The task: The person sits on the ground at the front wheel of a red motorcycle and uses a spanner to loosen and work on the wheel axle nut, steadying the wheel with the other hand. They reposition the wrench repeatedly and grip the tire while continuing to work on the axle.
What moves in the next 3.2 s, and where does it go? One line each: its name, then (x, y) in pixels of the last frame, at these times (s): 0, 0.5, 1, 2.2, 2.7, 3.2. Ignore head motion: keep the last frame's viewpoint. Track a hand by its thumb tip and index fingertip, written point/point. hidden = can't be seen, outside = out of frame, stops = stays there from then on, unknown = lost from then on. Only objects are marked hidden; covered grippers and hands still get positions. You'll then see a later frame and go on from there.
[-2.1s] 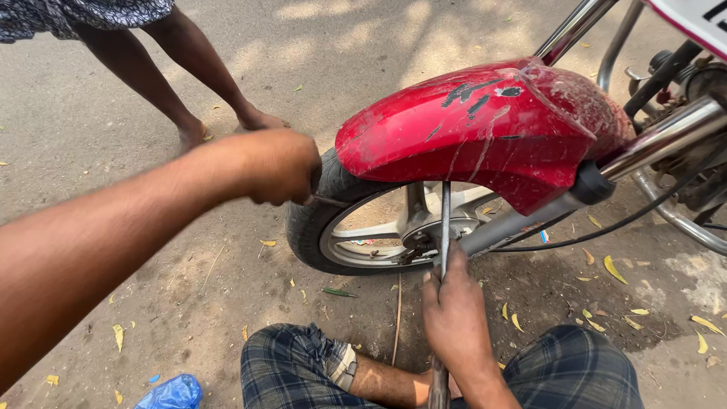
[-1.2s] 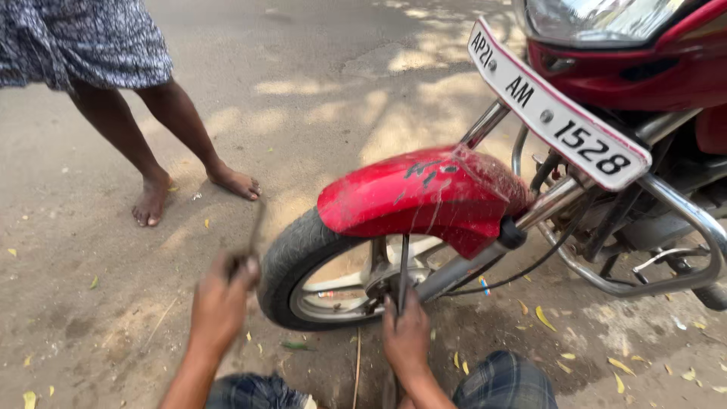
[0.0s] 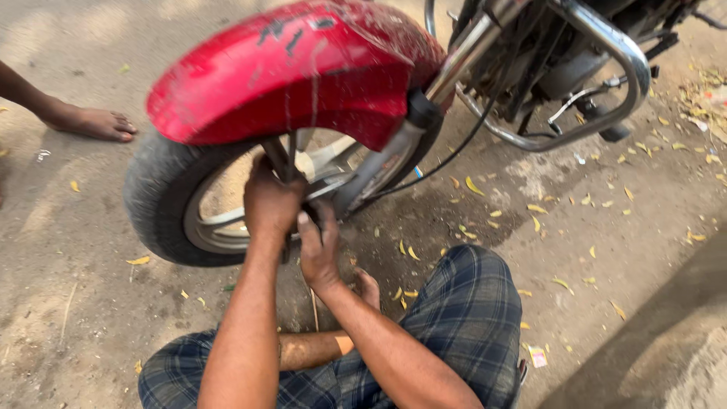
long steel tire lever with socket end: (290, 182) (278, 166) (268, 143) (274, 149) (268, 112) hidden
short flat steel spanner lever: hidden (412, 199) (371, 254) (395, 227) (428, 124) hidden
left hand: (297, 174)/(281, 162) (289, 159)/(272, 146) (286, 131)/(268, 116) (288, 122)/(278, 111) (291, 110)/(276, 98) (299, 123)/(283, 109)
right hand: (304, 214)/(303, 202) (401, 209)/(386, 216) (368, 256)/(367, 258) (391, 231)/(390, 240) (423, 111)/(398, 105) unknown

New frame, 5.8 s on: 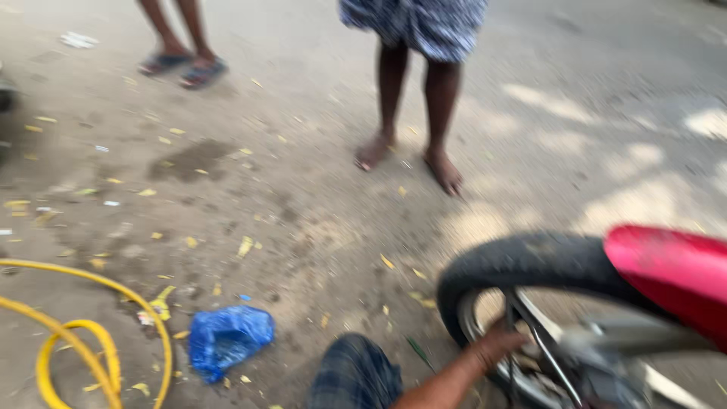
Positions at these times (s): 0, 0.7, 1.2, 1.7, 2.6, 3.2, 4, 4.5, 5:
long steel tire lever with socket end: (510, 347) (510, 375) (513, 377) (524, 362) (519, 401) (517, 400) (516, 407) outside outside
short flat steel spanner lever: hidden (602, 399) (629, 350) (652, 325) (637, 358) (644, 373) (636, 365) (648, 344) (654, 373)
motorcycle front wheel with black tire: (591, 347) (597, 361) (596, 357) (592, 349) (585, 373) (590, 370) (594, 364) (592, 371) (576, 369)
left hand: (540, 335)/(547, 316) (534, 351)/(540, 318) (539, 350)/(545, 323) (557, 324)/(561, 307) (548, 376)/(545, 320) (541, 382)/(538, 322) (539, 395)/(542, 330) outside/(534, 381) outside/(538, 380)
right hand: (563, 378)/(573, 374) outside (666, 407)/(663, 369) (664, 363)/(657, 347) outside/(670, 394) outside/(680, 397) outside (692, 358)/(681, 363) outside

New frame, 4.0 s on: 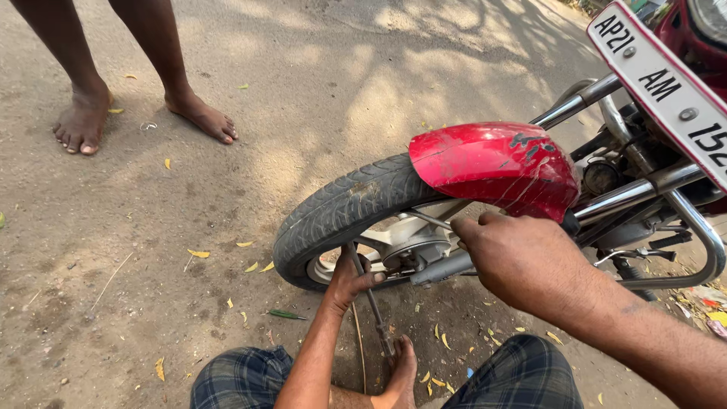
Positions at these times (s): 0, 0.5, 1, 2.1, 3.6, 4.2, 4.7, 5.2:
long steel tire lever with socket end: (370, 298) (373, 312) (372, 316) (366, 283) (340, 272) (341, 268) (369, 266) (348, 279)
short flat steel spanner lever: (437, 223) (439, 204) (443, 220) (427, 238) (388, 298) (332, 298) (379, 312) (351, 318)
motorcycle front wheel with black tire: (403, 233) (403, 240) (396, 245) (404, 233) (407, 232) (405, 238) (424, 235) (420, 234)
left hand: (382, 279)/(360, 228) (383, 294)/(371, 270) (382, 302)/(374, 268) (379, 257)/(356, 221) (360, 252)/(352, 237) (353, 256)/(347, 243) (332, 187)/(314, 165) (331, 192)/(311, 172)
right hand: (486, 255)/(472, 234) (465, 200)/(458, 206) (496, 231)/(485, 231) (425, 203)/(418, 168) (392, 313)/(414, 310) (347, 297)/(353, 290) (417, 309)/(413, 293) (374, 321)/(375, 315)

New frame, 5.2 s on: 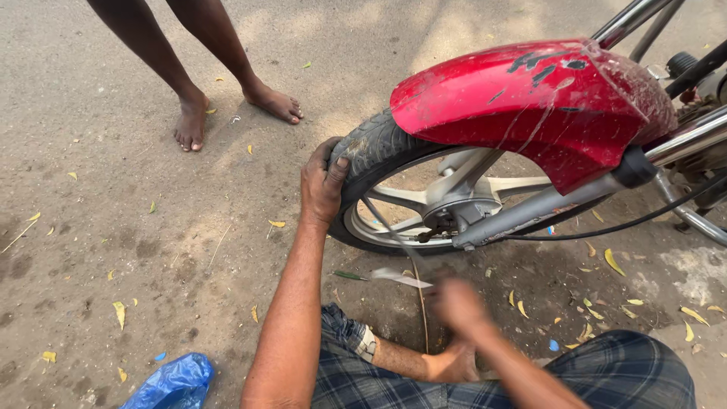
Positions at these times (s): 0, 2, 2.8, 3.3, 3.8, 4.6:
long steel tire lever with socket end: (400, 242) hidden hidden (424, 226) (420, 218) (410, 224)
short flat steel spanner lever: (404, 279) hidden hidden hidden (411, 235) (404, 245)
motorcycle front wheel with black tire: (454, 193) (387, 159) (377, 156) (458, 196) stops
left hand: (346, 160)/(341, 141) (317, 174)/(317, 170) (366, 133)/(351, 130) (326, 162)/(330, 160) (339, 186)/(319, 153) (352, 209)/(312, 176)

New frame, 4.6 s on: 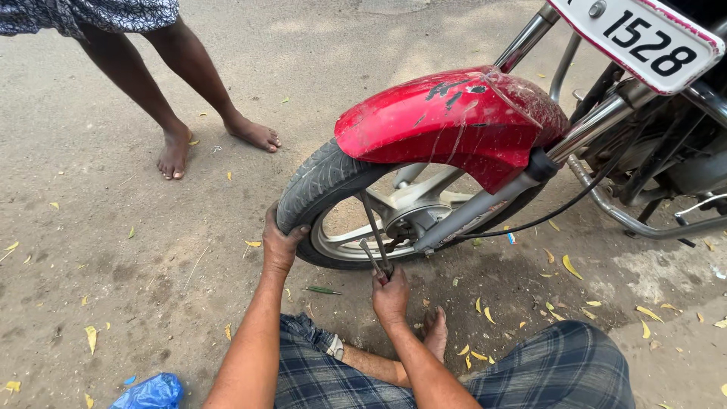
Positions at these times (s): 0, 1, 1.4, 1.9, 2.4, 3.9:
long steel tire lever with socket end: (377, 239) (411, 229) (425, 228) (445, 226) (386, 264) (382, 252)
short flat steel spanner lever: (373, 259) (423, 254) (449, 255) (490, 257) hidden (372, 279)
left hand: (316, 221)/(281, 193) (313, 220)/(281, 177) (339, 184)/(323, 156) (335, 182)/(319, 156) (335, 183)/(318, 158) (320, 209)/(299, 172)
right hand: (375, 271)/(387, 271) (449, 269)/(460, 259) (428, 279)/(445, 264) (518, 257)/(524, 242) (399, 293)/(405, 281) (382, 285)/(392, 282)

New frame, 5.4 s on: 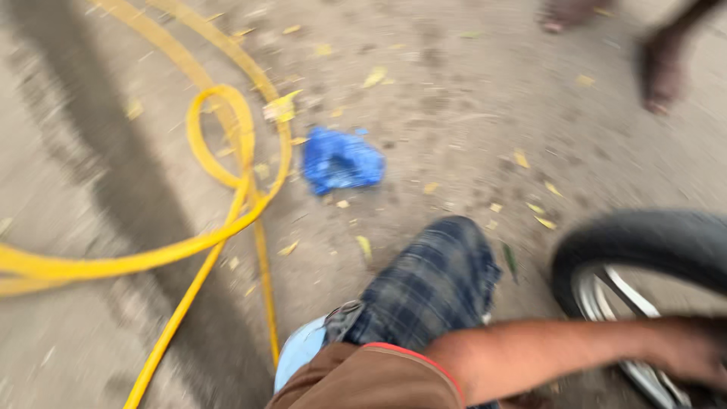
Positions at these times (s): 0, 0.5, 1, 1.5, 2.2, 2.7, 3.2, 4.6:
long steel tire lever with socket end: hidden hidden hidden (648, 359) (644, 376) (658, 379) (647, 385) (669, 373)
short flat steel spanner lever: hidden hidden hidden (622, 355) (592, 249) (608, 296) (598, 261) (590, 259)

